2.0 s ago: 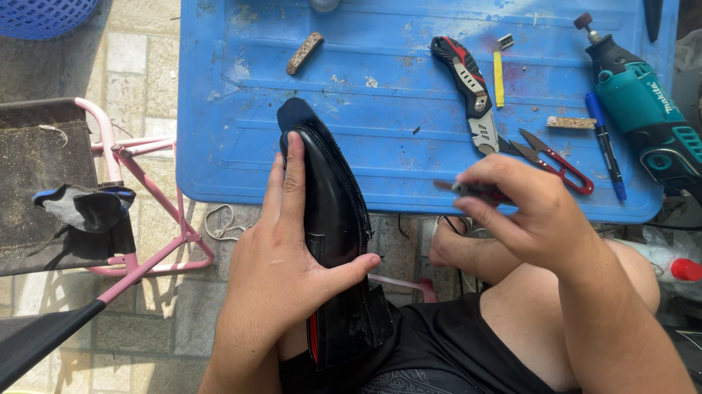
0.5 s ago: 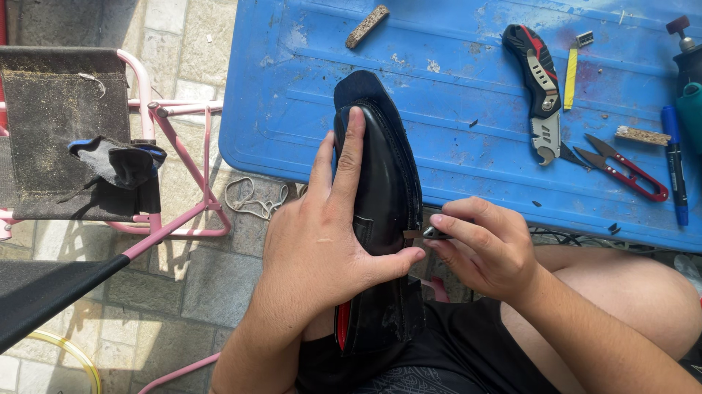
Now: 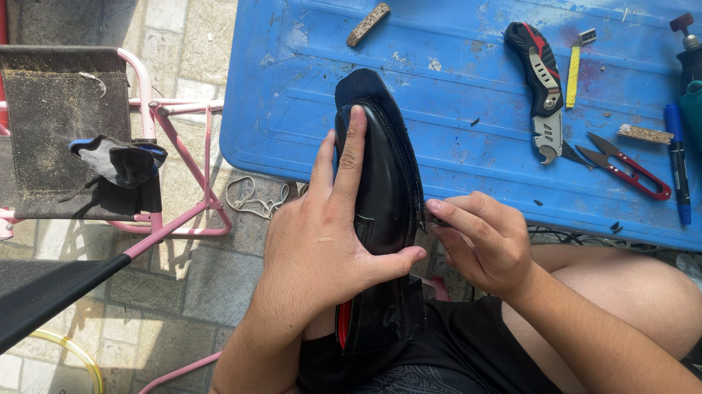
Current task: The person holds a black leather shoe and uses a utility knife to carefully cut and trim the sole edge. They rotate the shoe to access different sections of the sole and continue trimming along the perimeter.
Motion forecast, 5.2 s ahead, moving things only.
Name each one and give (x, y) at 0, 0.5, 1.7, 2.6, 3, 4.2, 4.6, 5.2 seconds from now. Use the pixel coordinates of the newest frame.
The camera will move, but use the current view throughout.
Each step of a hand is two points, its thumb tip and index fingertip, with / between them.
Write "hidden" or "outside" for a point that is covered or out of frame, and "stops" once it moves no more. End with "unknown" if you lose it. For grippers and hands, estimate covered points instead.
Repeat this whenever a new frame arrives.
slim utility knife: (432, 222) (427, 217) (420, 210) (418, 212) (428, 220) (425, 214) stops
left hand: (419, 259)/(346, 106) (416, 262)/(353, 108) (416, 271)/(356, 109) (409, 272)/(372, 100) (445, 263)/(368, 91) (426, 254)/(363, 103) stops
right hand: (431, 230)/(432, 206) (428, 222)/(429, 198) (423, 214)/(426, 191) (424, 221)/(426, 193) (432, 227)/(432, 203) (432, 216)/(428, 196) (428, 213)/(428, 196) (427, 212)/(426, 192)

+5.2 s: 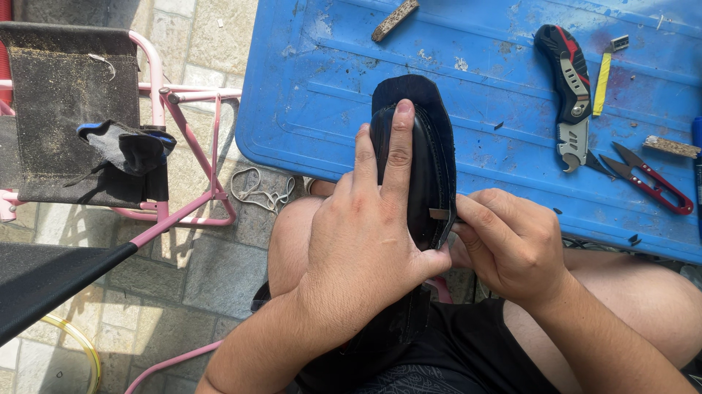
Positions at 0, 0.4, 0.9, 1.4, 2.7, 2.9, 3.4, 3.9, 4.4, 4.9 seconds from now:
slim utility knife: (448, 217) (447, 214) (447, 213) (449, 211) (450, 202) (450, 200) stops
left hand: (452, 261)/(394, 106) (453, 261)/(392, 104) (448, 262)/(392, 107) (444, 264)/(393, 110) (442, 267)/(394, 110) (442, 267)/(394, 110) (441, 265)/(395, 108) (436, 255)/(386, 105) (444, 263)/(397, 110) (440, 266)/(396, 108)
right hand: (451, 218)/(453, 198) (450, 218)/(452, 196) (457, 214)/(455, 195) (456, 215)/(456, 194) (460, 214)/(459, 188) (460, 214)/(458, 186) (462, 210)/(460, 185) (458, 211)/(453, 182) (465, 211)/(461, 184) (465, 202)/(454, 178)

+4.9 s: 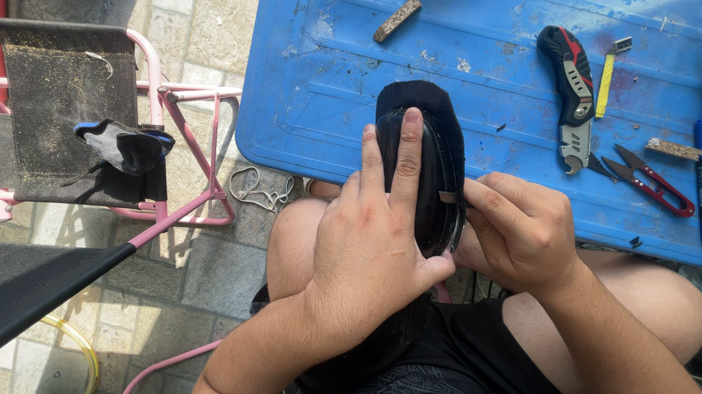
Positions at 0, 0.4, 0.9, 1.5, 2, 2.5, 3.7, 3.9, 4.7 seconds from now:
black leather shoe: (414, 212) (414, 212) (415, 212) (416, 211) (445, 225) (459, 218) (452, 210) stops
slim utility knife: (456, 199) (457, 197) (458, 193) (460, 188) (491, 218) (494, 223) (496, 208) (496, 205) (499, 192)
left hand: (444, 270)/(402, 112) (445, 268)/(402, 111) (443, 269)/(403, 113) (445, 270)/(404, 115) (437, 285)/(461, 132) (452, 286)/(474, 140) (456, 288)/(465, 142) (457, 289)/(467, 137) (452, 280)/(466, 138)
right hand: (469, 206)/(459, 182) (466, 202)/(457, 182) (466, 199)/(458, 179) (467, 192)/(460, 174) (493, 231)/(487, 218) (495, 226)/(495, 207) (497, 210)/(491, 187) (499, 209)/(492, 184) (504, 197)/(494, 174)

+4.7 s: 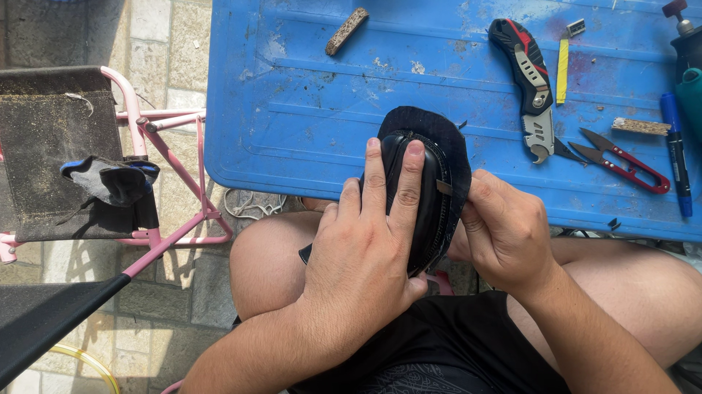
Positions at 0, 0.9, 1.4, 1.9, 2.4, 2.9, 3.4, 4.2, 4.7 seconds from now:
slim utility knife: (451, 190) (478, 204) (473, 194) (475, 193) (478, 188) (482, 182) (484, 180) (485, 198) (484, 193)
left hand: (419, 280)/(405, 143) (435, 252)/(452, 151) (424, 243)/(441, 141) (422, 242)/(442, 146) (425, 242)/(443, 147) (426, 240)/(444, 149) (426, 235)/(453, 148) (461, 226)/(439, 133) (458, 226)/(435, 136)
right hand: (457, 195)/(443, 173) (483, 214)/(479, 189) (479, 202)/(475, 185) (481, 199)/(476, 186) (484, 195)/(478, 171) (488, 192)/(477, 164) (492, 194)/(475, 161) (488, 208)/(480, 182) (488, 206)/(476, 174)

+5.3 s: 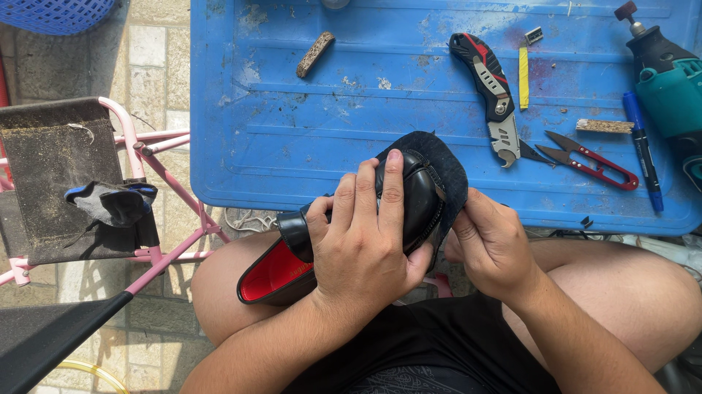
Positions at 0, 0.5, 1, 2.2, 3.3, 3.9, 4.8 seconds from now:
slim utility knife: (444, 196) (446, 199) (443, 239) (446, 227) (442, 218) (440, 214) (437, 209)
left hand: (422, 230)/(390, 151) (428, 234)/(393, 156) (429, 255)/(393, 170) (426, 248)/(401, 173) (418, 252)/(399, 175) stops
right hand: (453, 211)/(433, 185) (453, 216)/(434, 194) (446, 244)/(440, 218) (459, 234)/(439, 214) (457, 227)/(431, 204) (456, 222)/(431, 196) (460, 220)/(430, 196)

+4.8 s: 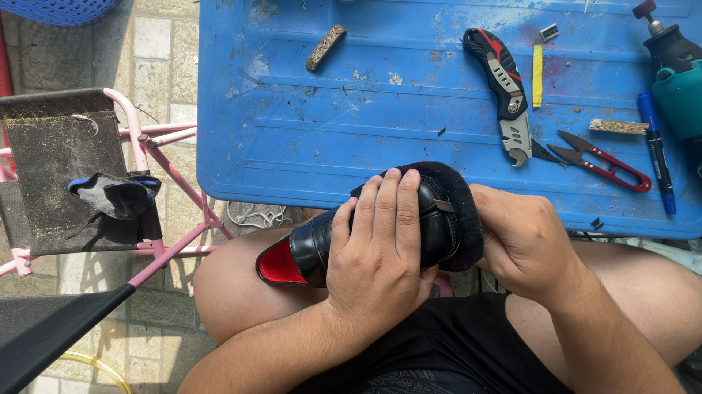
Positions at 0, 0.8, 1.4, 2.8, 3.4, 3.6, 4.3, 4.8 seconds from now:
black leather shoe: (377, 228) (376, 228) (376, 229) (342, 260) (340, 257) (340, 255) (339, 255) (346, 251)
slim utility knife: (449, 207) (446, 204) (446, 202) (413, 262) (412, 255) stops
right hand: (472, 218)/(442, 193) (464, 217)/(441, 188) (463, 215)/(438, 186) (427, 269)/(414, 249) (422, 261)/(408, 241) stops

